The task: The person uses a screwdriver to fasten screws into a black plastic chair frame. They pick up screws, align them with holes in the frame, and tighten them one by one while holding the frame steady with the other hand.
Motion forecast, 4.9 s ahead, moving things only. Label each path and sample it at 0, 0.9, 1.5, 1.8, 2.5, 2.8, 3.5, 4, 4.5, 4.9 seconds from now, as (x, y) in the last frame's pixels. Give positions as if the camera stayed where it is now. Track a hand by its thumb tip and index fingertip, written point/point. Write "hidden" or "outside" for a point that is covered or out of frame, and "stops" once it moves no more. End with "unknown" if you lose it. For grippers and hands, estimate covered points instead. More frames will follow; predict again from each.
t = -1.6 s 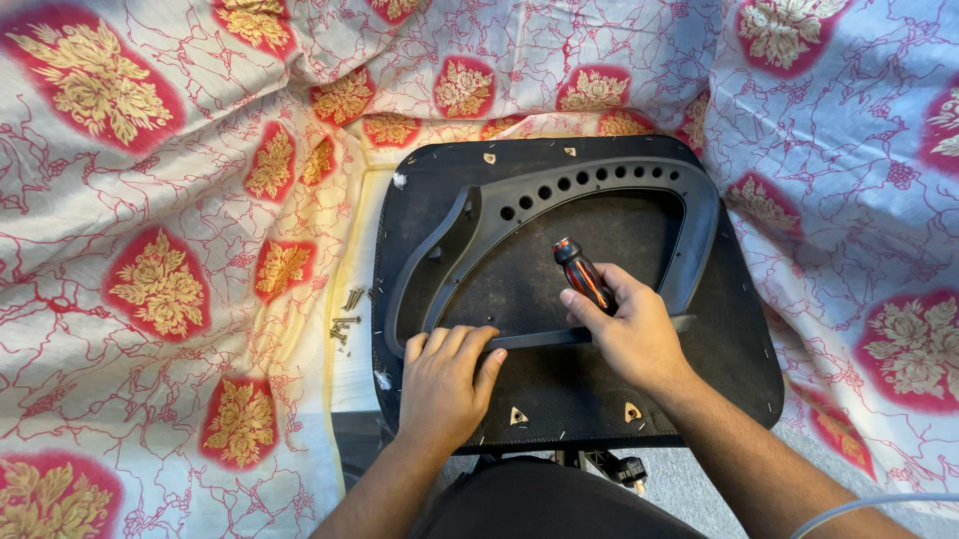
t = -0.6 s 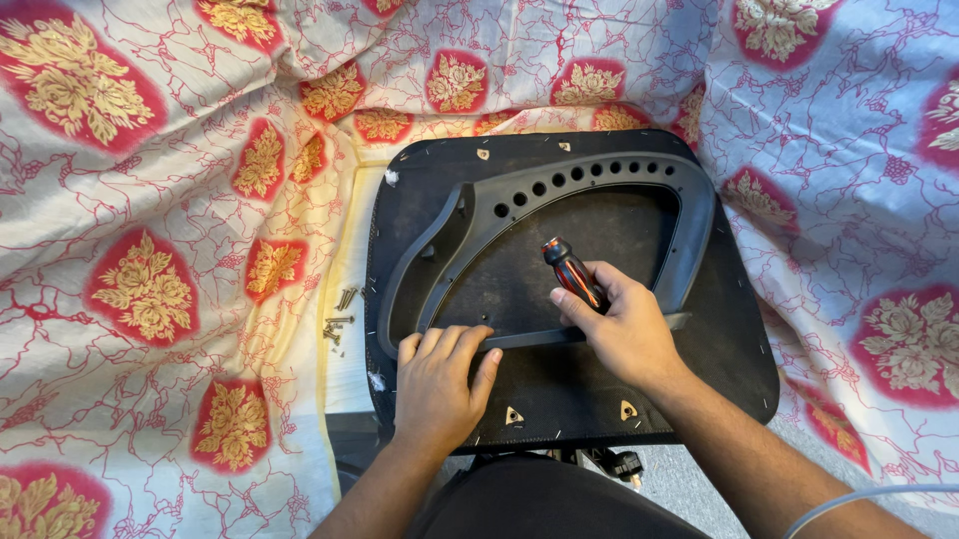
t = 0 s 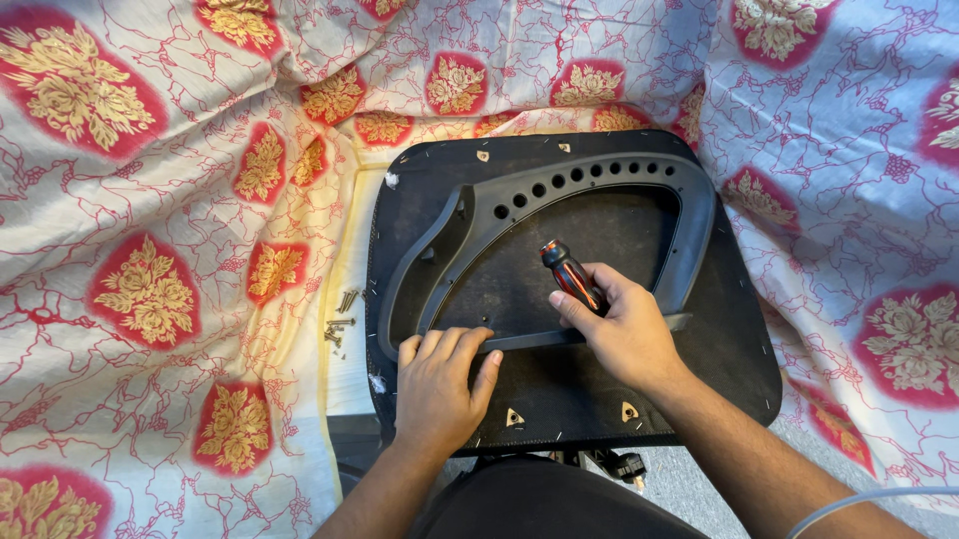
left hand: (499, 354)/(486, 333) (500, 355)/(485, 335) (500, 355)/(486, 335) (502, 355)/(485, 332) (502, 356)/(487, 333) (503, 352)/(488, 334) (507, 348)/(488, 336) (494, 347)/(482, 334) (314, 364)/(282, 354) (273, 351)/(264, 356)

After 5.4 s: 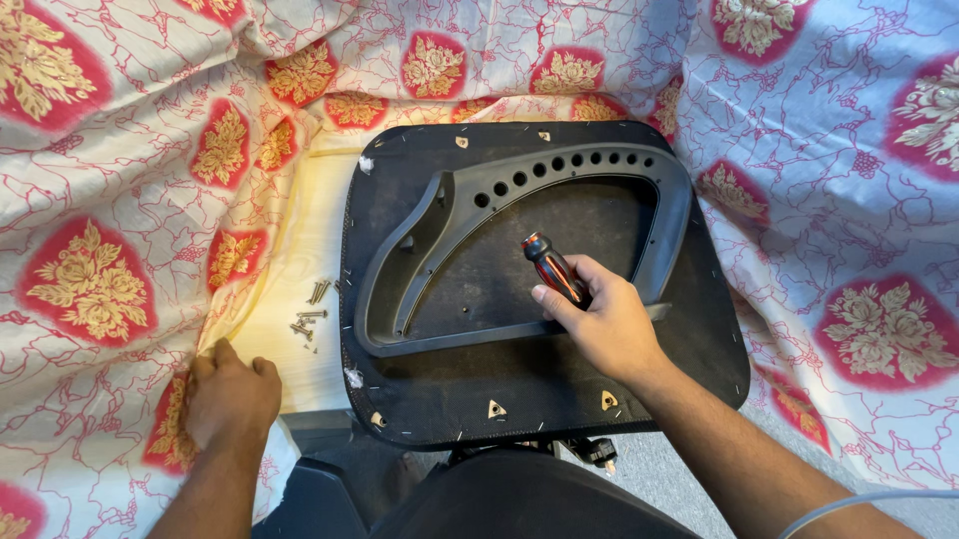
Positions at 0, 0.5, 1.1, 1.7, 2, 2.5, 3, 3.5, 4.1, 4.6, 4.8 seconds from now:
black plastic chair armrest frame: (511, 184) (511, 184) (511, 184) (511, 184) (511, 184) (511, 184) (511, 184) (511, 184) (492, 194) stops
red and black screwdriver: (565, 280) (566, 282) (563, 284) (560, 244) (557, 212) (573, 187) (567, 209) (537, 238) (431, 272) (399, 282) (394, 284)
small metal screw: hidden hidden (308, 347) (367, 327) (393, 328) (378, 310) (373, 299) (389, 303) hidden hidden hidden
left hand: (258, 357)/(218, 342) (303, 359)/(294, 347) (309, 350)/(299, 351) (359, 336)/(355, 325) (394, 335)/(385, 309) (370, 320)/(373, 298) (365, 311)/(369, 289) (386, 316)/(390, 288) (387, 357)/(336, 311) stops
right hand: (539, 294)/(546, 280) (539, 294)/(545, 280) (535, 297)/(543, 283) (582, 223)/(571, 198) (598, 192)/(580, 145) (629, 167)/(613, 116) (607, 202)/(606, 157) (552, 228)/(581, 189) (412, 295)/(429, 245) (379, 317)/(389, 263) (374, 318)/(385, 265)

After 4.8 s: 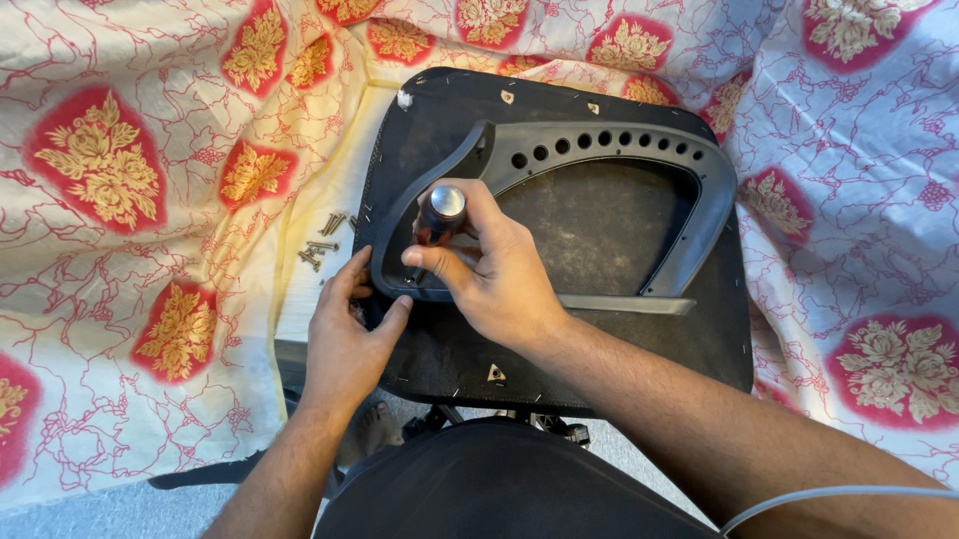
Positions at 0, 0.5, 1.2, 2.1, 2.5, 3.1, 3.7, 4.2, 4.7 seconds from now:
black plastic chair armrest frame: (551, 148) (546, 150) (540, 152) (539, 152) (539, 154) (531, 158) (533, 156) stops
red and black screwdriver: (435, 226) (436, 224) (423, 226) (426, 224) (419, 217) (376, 232) (390, 229) (390, 225) (383, 229)
right hand: (408, 257)/(428, 205) (410, 252)/(432, 204) (402, 256)/(418, 201) (404, 253)/(421, 202) (404, 247)/(427, 145) (383, 252)/(356, 192) (376, 252)/(362, 185) (384, 245)/(349, 183) (365, 259)/(354, 187)

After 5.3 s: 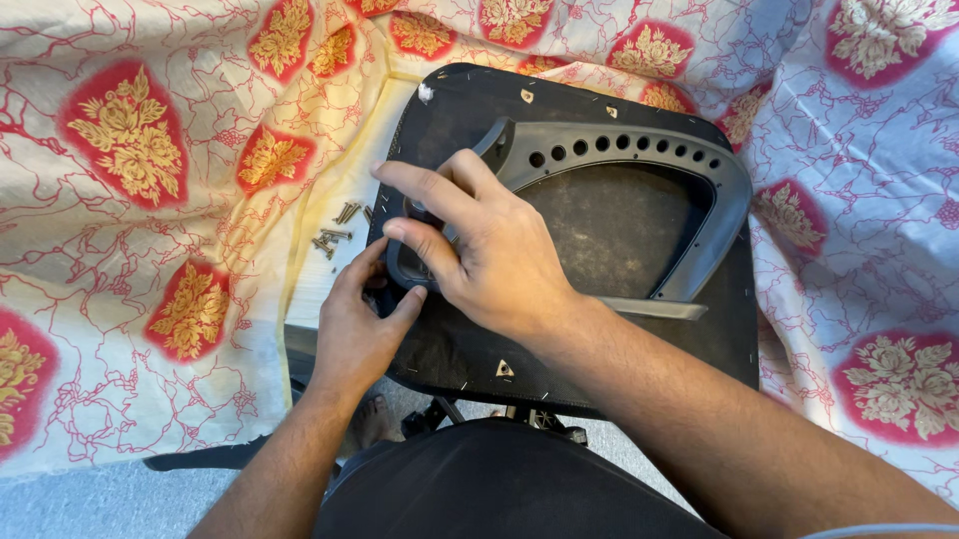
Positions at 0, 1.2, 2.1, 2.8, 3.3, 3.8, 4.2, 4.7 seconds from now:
red and black screwdriver: (418, 213) (407, 210) (465, 204) (453, 195) (399, 228) (370, 237) (399, 227) (443, 205)
left hand: (423, 296)/(384, 239) (423, 298)/(386, 240) (408, 250)/(405, 247) (392, 244)/(410, 268) (394, 247)/(415, 253) (415, 257)/(424, 265) (404, 246)/(427, 264) (400, 244)/(424, 268)
right hand: (409, 234)/(401, 177) (389, 237)/(359, 151) (450, 229)/(451, 133) (440, 208)/(427, 128) (386, 245)/(359, 187) (358, 249)/(332, 198) (379, 240)/(368, 190) (413, 213)/(419, 150)

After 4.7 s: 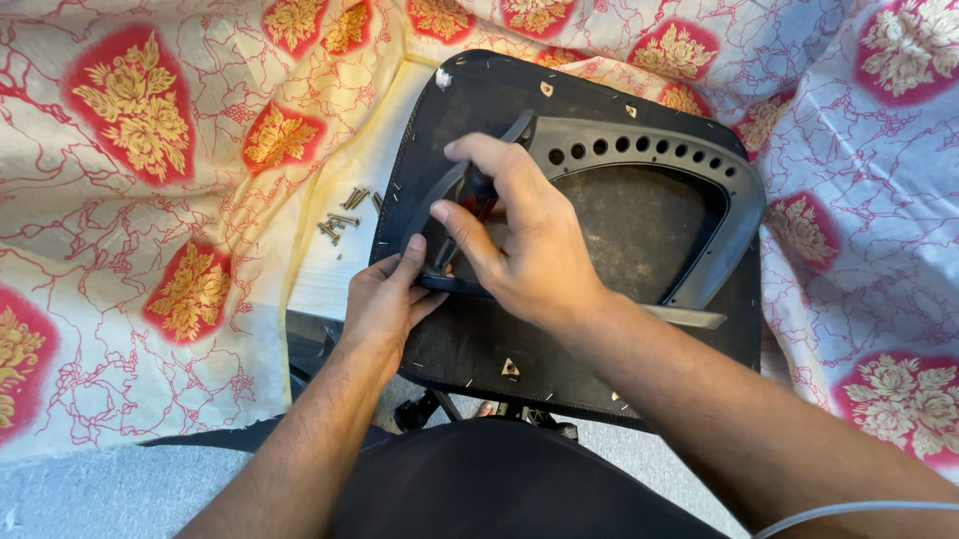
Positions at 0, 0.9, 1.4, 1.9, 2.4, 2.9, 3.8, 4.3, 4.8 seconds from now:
black plastic chair armrest frame: (589, 148) (593, 148) (595, 151) (598, 153) (598, 153) (593, 152) (595, 152) (585, 145) (512, 133)
red and black screwdriver: (470, 205) (480, 201) (489, 192) (467, 209) (469, 224) (433, 221) (713, 243) (654, 384) (650, 352)
left hand: (414, 238)/(437, 263) (415, 241)/(437, 262) (415, 242)/(436, 267) (398, 234)/(434, 257) (400, 234)/(434, 261) (398, 233)/(434, 253) (439, 221)/(440, 255) (440, 224)/(429, 269) (442, 291)/(456, 320)
right hand: (438, 211)/(450, 147) (457, 223)/(478, 146) (465, 212)/(499, 122) (448, 230)/(452, 142) (452, 252)/(453, 172) (421, 246)/(402, 173) (682, 241)/(708, 159) (610, 391)/(629, 335) (612, 337)/(629, 309)

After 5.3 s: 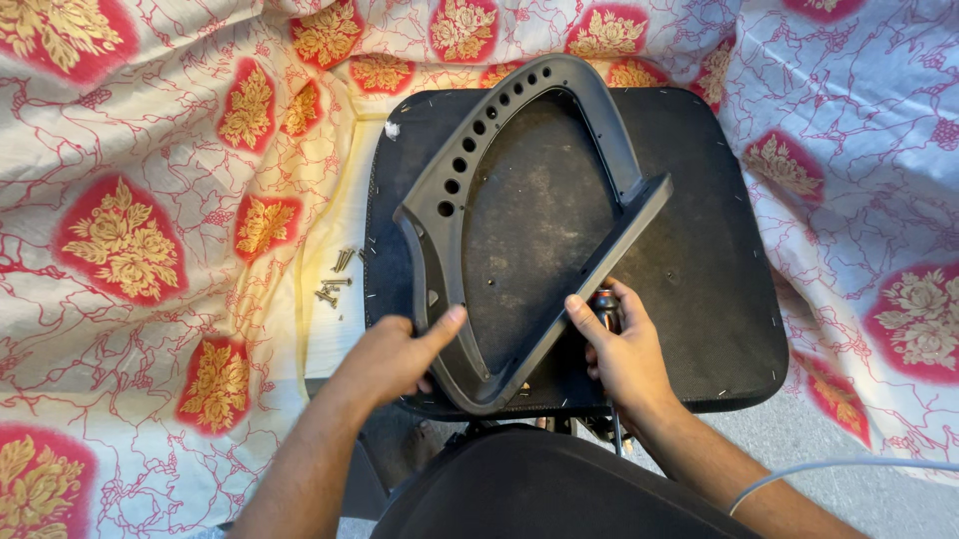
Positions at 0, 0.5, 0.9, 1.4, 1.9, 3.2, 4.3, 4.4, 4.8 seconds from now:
black plastic chair armrest frame: (463, 156) (467, 161) (443, 213) (441, 250) (443, 277) (447, 271) (479, 269) stops
red and black screwdriver: (610, 344) (612, 340) (658, 310) (680, 298) (660, 232) (731, 311) (755, 246) (763, 245) (716, 277)
left hand: (461, 314)/(423, 360) (437, 260)/(425, 262) (502, 320)/(481, 310) (470, 326)/(467, 333) (498, 349)/(496, 369) (496, 325)/(495, 361) (502, 323)/(508, 335) (433, 309)/(438, 321) (345, 331)/(331, 325)
right hand: (569, 304)/(593, 284) (560, 301)/(600, 272) (620, 279)/(639, 252) (628, 280)/(640, 249) (627, 245)/(634, 210) (689, 301)/(713, 292) (711, 240)/(740, 231) (718, 237)/(752, 222) (677, 266)/(698, 248)

